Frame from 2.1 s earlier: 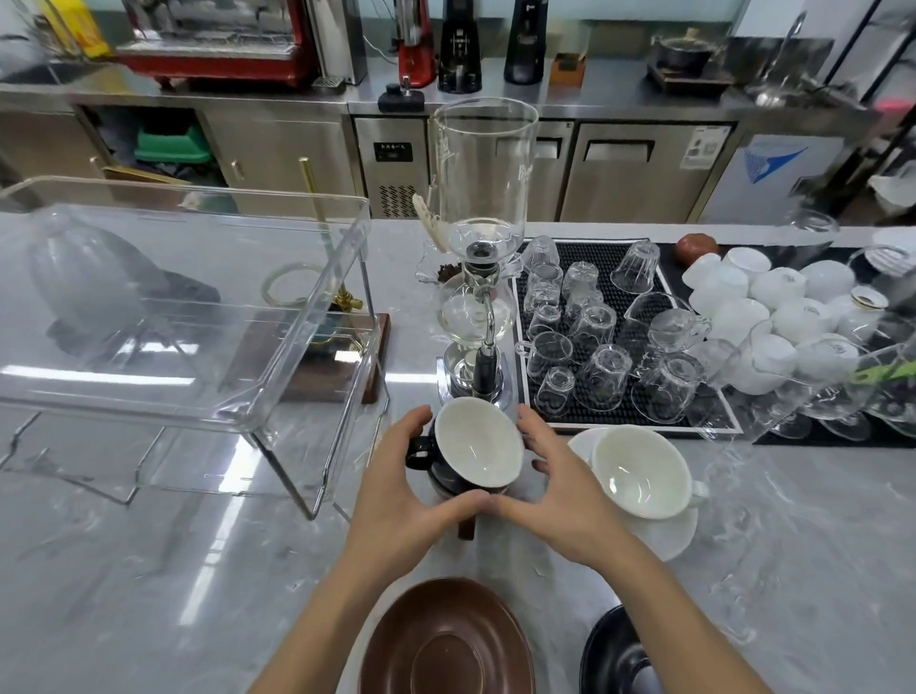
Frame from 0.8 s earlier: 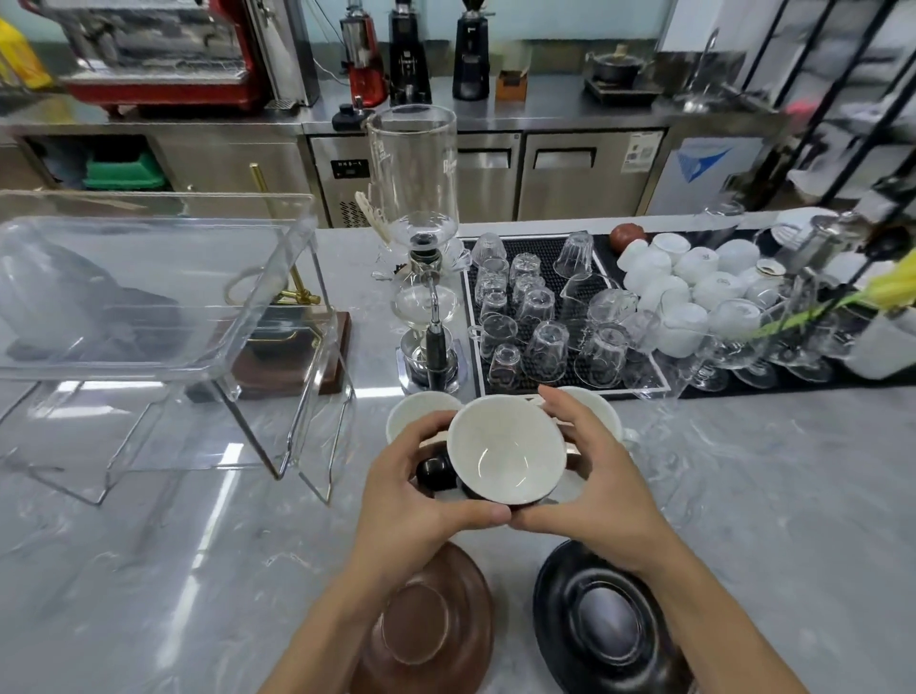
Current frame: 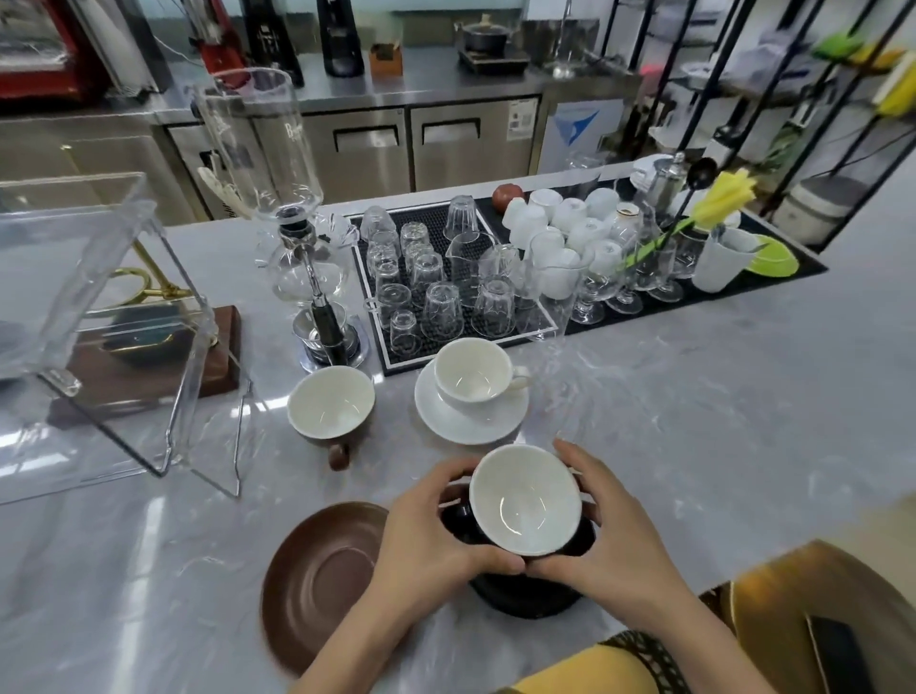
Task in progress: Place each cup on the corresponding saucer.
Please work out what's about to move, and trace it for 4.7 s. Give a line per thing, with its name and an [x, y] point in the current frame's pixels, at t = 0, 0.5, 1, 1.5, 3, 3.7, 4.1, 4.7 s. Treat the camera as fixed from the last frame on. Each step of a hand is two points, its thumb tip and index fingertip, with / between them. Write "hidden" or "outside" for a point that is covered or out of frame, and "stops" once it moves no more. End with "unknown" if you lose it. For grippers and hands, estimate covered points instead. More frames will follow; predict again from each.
black cup with white interior: [524, 501] [531, 522] stops
brown cup with white interior: [332, 408] [332, 408] [332, 408] [332, 408] [332, 408] [324, 395] [318, 397] [311, 465]
left hand: [522, 577]/[494, 469] [528, 601]/[507, 494] [532, 590]/[498, 493] [505, 560]/[457, 469] [353, 436]/[285, 381] [357, 432]/[287, 376] [354, 435]/[277, 371] [350, 511]/[273, 437]
right hand: [517, 579]/[549, 438] [526, 597]/[549, 474] [512, 593]/[552, 464] [496, 569]/[531, 442] [356, 441]/[337, 353] [344, 433]/[337, 351] [342, 437]/[334, 347] [332, 514]/[328, 392]

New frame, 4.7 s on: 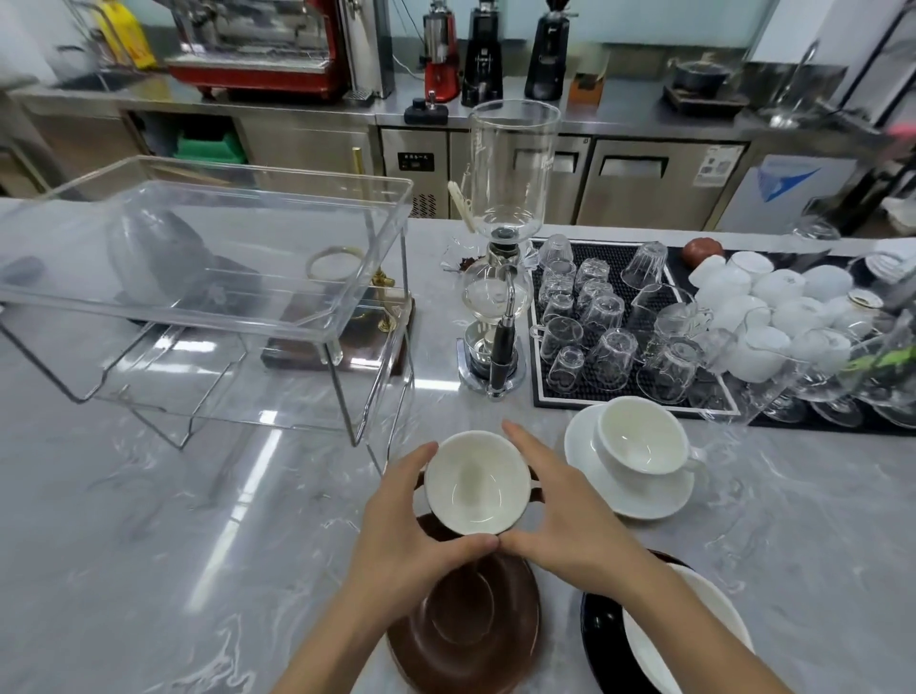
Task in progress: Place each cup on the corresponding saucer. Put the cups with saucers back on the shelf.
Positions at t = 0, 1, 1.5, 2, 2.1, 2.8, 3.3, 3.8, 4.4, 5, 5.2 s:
brown cup with white interior: [478, 484] [458, 600] [460, 601] [461, 600] [460, 600] [465, 596] [465, 595] [402, 575] [244, 556] outside outside
brown saucer: [464, 607] [464, 607] [464, 607] [464, 607] [464, 607] [465, 613] [466, 613] [409, 590] [268, 573] [1, 502] outside
left hand: [504, 544]/[442, 440] [474, 691]/[437, 558] [474, 687]/[440, 553] [474, 684]/[435, 547] [473, 684]/[431, 548] [410, 618]/[382, 554] [415, 610]/[402, 594] [343, 608]/[333, 582] [149, 618]/[162, 583] outside outside
right hand: [482, 538]/[501, 414] [457, 677]/[488, 519] [458, 675]/[473, 549] [459, 675]/[473, 550] [460, 678]/[476, 551] [500, 615]/[514, 551] [500, 604]/[510, 565] [440, 574]/[445, 537] [290, 544]/[301, 495] outside outside

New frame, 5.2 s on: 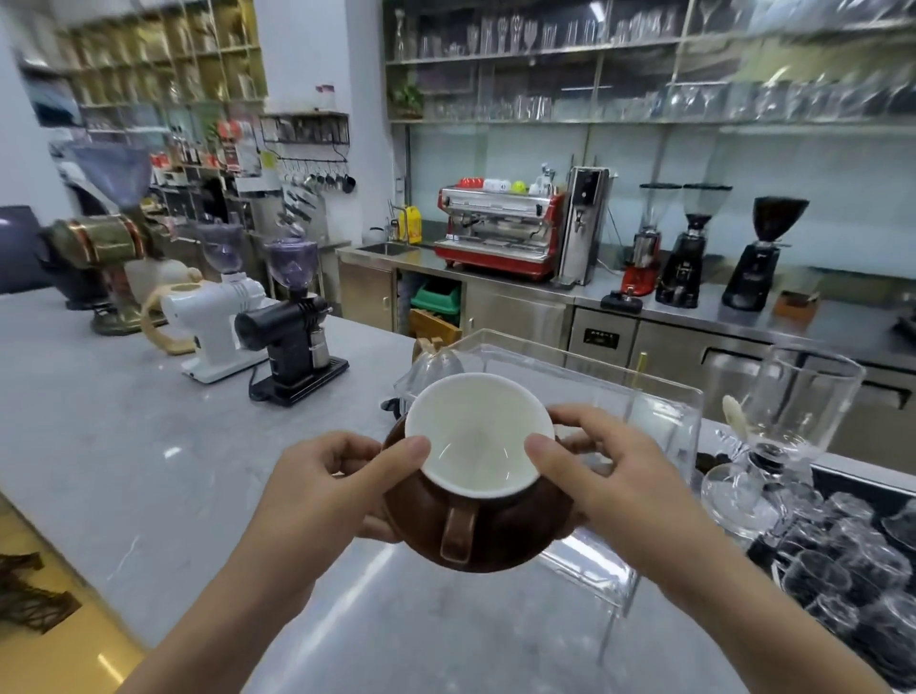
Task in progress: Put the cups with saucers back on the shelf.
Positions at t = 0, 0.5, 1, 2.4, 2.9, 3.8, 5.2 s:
brown cup with white interior: [478, 441] [511, 345] [505, 338] [508, 342] [501, 336] stops
brown saucer: [475, 489] [510, 380] [503, 364] stops
left hand: [437, 450]/[403, 463] [479, 331]/[458, 365] [479, 321]/[449, 339] [481, 315]/[452, 336] [501, 273]/[500, 330] [841, 520]/[858, 587] outside
right hand: [528, 437]/[526, 415] [550, 334]/[545, 338] [537, 330]/[536, 333] [549, 313]/[559, 333] [619, 294]/[615, 322] outside outside

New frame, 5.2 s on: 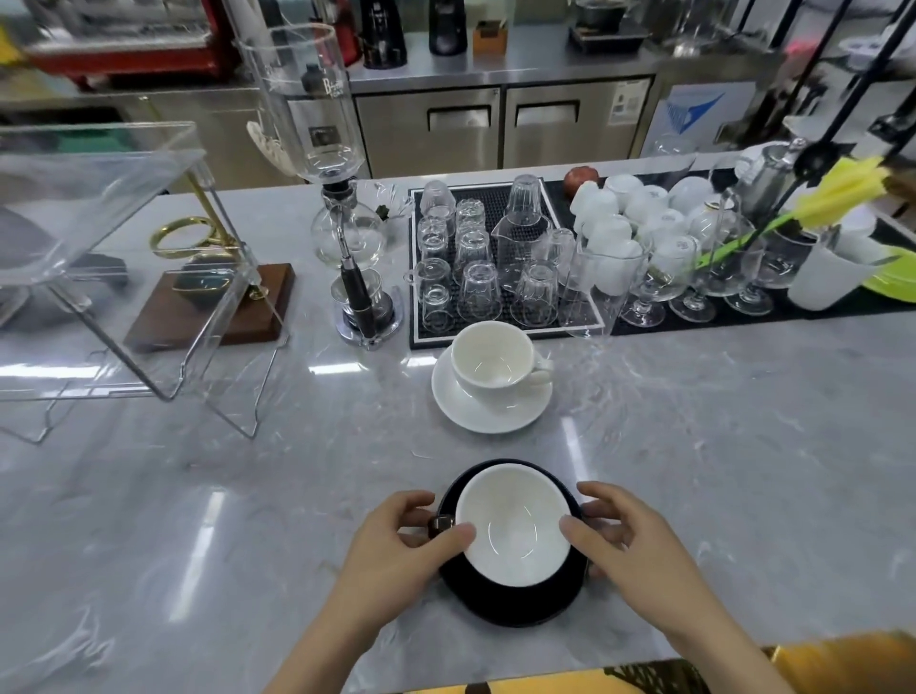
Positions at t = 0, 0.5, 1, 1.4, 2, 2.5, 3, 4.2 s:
black cup with white interior: [512, 525] [513, 526] [481, 522] [368, 482] [90, 349] outside outside outside
black saucer: [511, 547] [513, 546] [485, 539] [376, 491] [114, 322] outside outside [7, 205]
left hand: [470, 533]/[440, 497] [477, 544]/[457, 533] [439, 547]/[426, 533] [306, 517]/[307, 483] outside outside outside outside
right hand: [560, 521]/[571, 483] [555, 532]/[559, 523] [525, 519]/[533, 507] [410, 495]/[438, 445] [201, 359]/[246, 267] outside outside outside/[62, 135]

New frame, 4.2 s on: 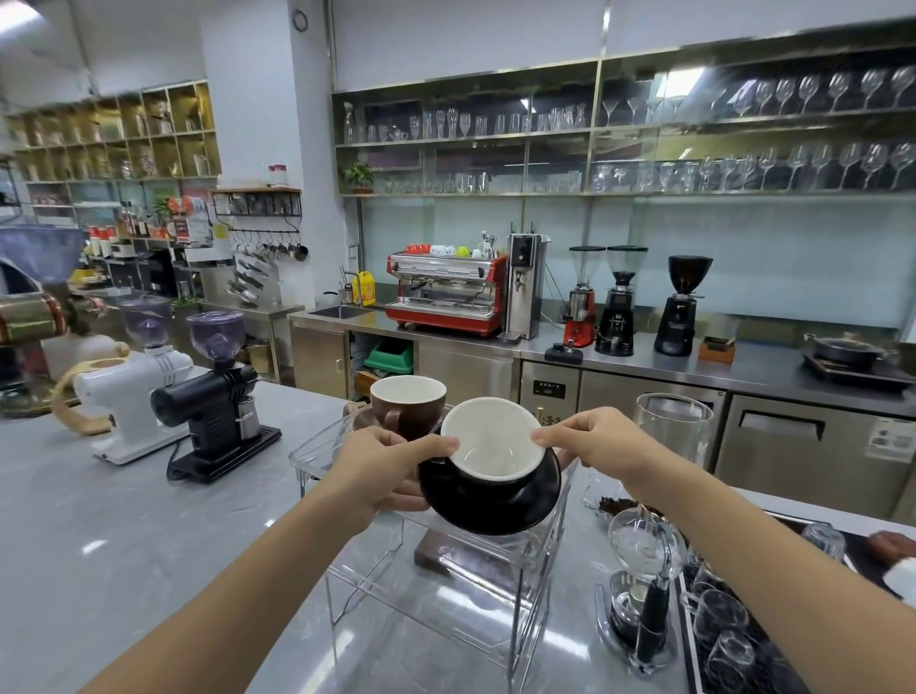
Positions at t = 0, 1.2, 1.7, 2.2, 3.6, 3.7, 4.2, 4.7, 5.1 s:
left hand: [456, 446]/[420, 453] [454, 430]/[416, 453] [478, 410]/[439, 426] [652, 514]/[630, 458] outside outside outside outside outside
right hand: [528, 428]/[538, 452] [520, 429]/[553, 454] [557, 422]/[581, 415] [679, 523]/[689, 455] outside outside outside outside outside

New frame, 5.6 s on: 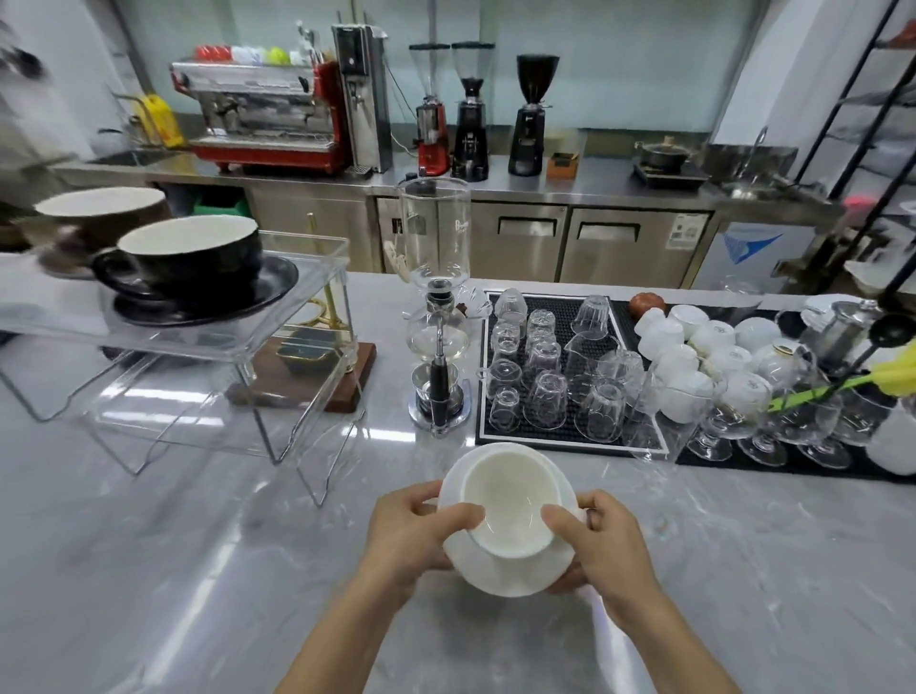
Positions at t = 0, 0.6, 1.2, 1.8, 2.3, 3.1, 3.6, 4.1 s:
white cup: [511, 504] [354, 561] [121, 598] [13, 480] [92, 390] [187, 353] [192, 354] [180, 355]
white saucer: [510, 522] [350, 566] [119, 590] [10, 502] [83, 425] [182, 385] [188, 384] [175, 384]
left hand: [479, 522]/[469, 493] [315, 593]/[306, 531] [74, 636]/[64, 562] outside [47, 380]/[69, 377] [156, 333]/[161, 359] [170, 340]/[165, 352] [149, 324]/[152, 345]
right hand: [539, 516]/[555, 511] [393, 576]/[421, 532] [165, 613]/[227, 544] [78, 482]/[120, 470] [131, 382]/[135, 386] [226, 332]/[261, 346] [232, 330]/[271, 354] [223, 320]/[249, 345]

